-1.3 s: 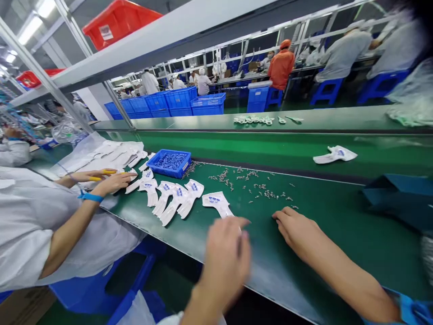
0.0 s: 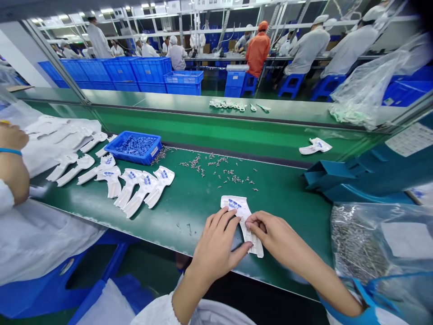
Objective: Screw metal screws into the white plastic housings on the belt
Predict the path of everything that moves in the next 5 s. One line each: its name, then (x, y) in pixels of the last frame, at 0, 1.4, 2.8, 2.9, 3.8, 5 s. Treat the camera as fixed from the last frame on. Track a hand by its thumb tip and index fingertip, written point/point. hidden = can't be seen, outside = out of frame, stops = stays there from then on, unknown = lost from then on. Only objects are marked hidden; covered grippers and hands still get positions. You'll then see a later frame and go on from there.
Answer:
left hand: (250, 246)/(244, 221) (250, 245)/(244, 222) (254, 186)/(255, 187) (253, 186)/(255, 188) stops
right hand: (249, 224)/(247, 231) (251, 227)/(249, 233) (257, 186)/(254, 190) (256, 187)/(254, 190) (255, 189)/(254, 191) (258, 190)/(258, 193)

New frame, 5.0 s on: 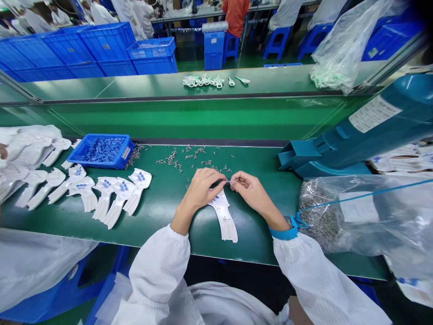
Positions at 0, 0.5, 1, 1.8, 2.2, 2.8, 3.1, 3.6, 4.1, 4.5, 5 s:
left hand: (226, 182)/(227, 182) (224, 180)/(225, 183) (221, 179)/(222, 182) (220, 180)/(222, 184) (228, 183)/(229, 180) (226, 183)/(225, 188) (227, 182)/(234, 177) (230, 183)/(231, 185) (229, 181)/(231, 187) (233, 182)/(234, 182) (229, 180)/(225, 193)

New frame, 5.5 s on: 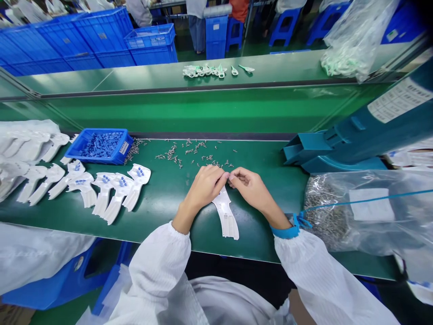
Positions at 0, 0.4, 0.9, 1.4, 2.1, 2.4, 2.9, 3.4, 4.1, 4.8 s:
small metal screws: (229, 176) (227, 175) (228, 172) (228, 174) (225, 175) (230, 175) (228, 174) (226, 171) (230, 166) (232, 167)
left hand: (228, 175)/(225, 184) (227, 172)/(221, 185) (224, 169)/(226, 176) (227, 178)/(227, 180) (225, 170)/(220, 190) (230, 179)/(232, 173) (226, 175)/(226, 176) (224, 174)/(226, 168) (223, 170)/(226, 168) (218, 170)/(223, 163)
right hand: (228, 177)/(229, 180) (227, 179)/(228, 178) (232, 174)/(232, 174) (230, 177)/(229, 176) (230, 181)/(226, 182) (229, 177)/(230, 176) (230, 176)/(229, 176) (227, 173)/(226, 174) (231, 170)/(229, 171) (235, 167)/(233, 169)

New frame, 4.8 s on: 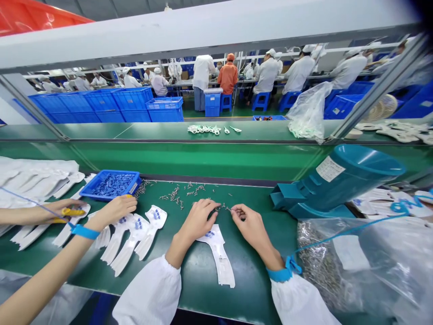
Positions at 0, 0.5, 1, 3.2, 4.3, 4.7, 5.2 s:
white plastic housing with blue print: (220, 253) (222, 265) (216, 258) (226, 170) (229, 201) stops
white plastic housing with blue print: (152, 228) (152, 228) (152, 228) (152, 228) (204, 255) (208, 254) (209, 255)
small metal screws: (230, 210) (226, 237) (224, 256) hidden hidden hidden hidden
left hand: (218, 213)/(222, 207) (227, 240)/(226, 238) (222, 261)/(225, 261) (193, 262)/(197, 243) (215, 264)/(216, 267) (228, 274)/(211, 244) (234, 283)/(211, 244)
right hand: (233, 211)/(231, 213) (225, 234)/(227, 237) (225, 259)/(223, 258) (228, 177)/(228, 176) (211, 255)/(212, 250) (218, 252)/(213, 247) (218, 257)/(210, 250)

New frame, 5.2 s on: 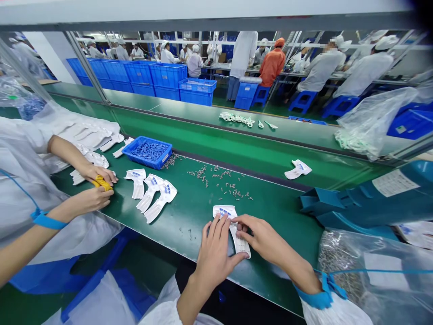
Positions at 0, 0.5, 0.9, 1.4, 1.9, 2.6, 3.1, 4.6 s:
white plastic housing with blue print: (233, 227) (235, 226) (234, 225) (233, 226) (240, 233) stops
left hand: (249, 256)/(233, 219) (248, 257)/(235, 224) (249, 257)/(235, 226) (250, 258)/(236, 226) (253, 270)/(242, 232) (239, 203)/(240, 202) (250, 198)/(251, 198) (253, 193)/(253, 193)
right hand: (239, 231)/(231, 224) (237, 231)/(238, 234) (239, 231)/(240, 237) (238, 232)/(240, 230) (255, 200)/(252, 196) (249, 202)/(244, 196) (254, 197)/(252, 199) (258, 194)/(254, 197)

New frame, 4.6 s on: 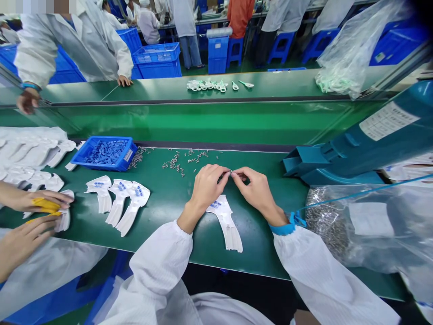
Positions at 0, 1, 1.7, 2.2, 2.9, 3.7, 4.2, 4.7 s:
small metal screws: (231, 172) (229, 175) (231, 177) (231, 174) (232, 174) (228, 174) (245, 184) hidden
left hand: (229, 174)/(230, 174) (227, 174)/(227, 179) (228, 179)/(232, 178) (229, 176)/(232, 178) (230, 174)/(232, 176) (226, 175)/(229, 180) (244, 175)/(245, 198) (201, 221)/(207, 218)
right hand: (234, 174)/(231, 177) (231, 178)/(228, 181) (232, 180)/(231, 183) (234, 177)/(231, 179) (234, 176)/(233, 179) (231, 176)/(230, 180) (251, 184)/(257, 196) outside

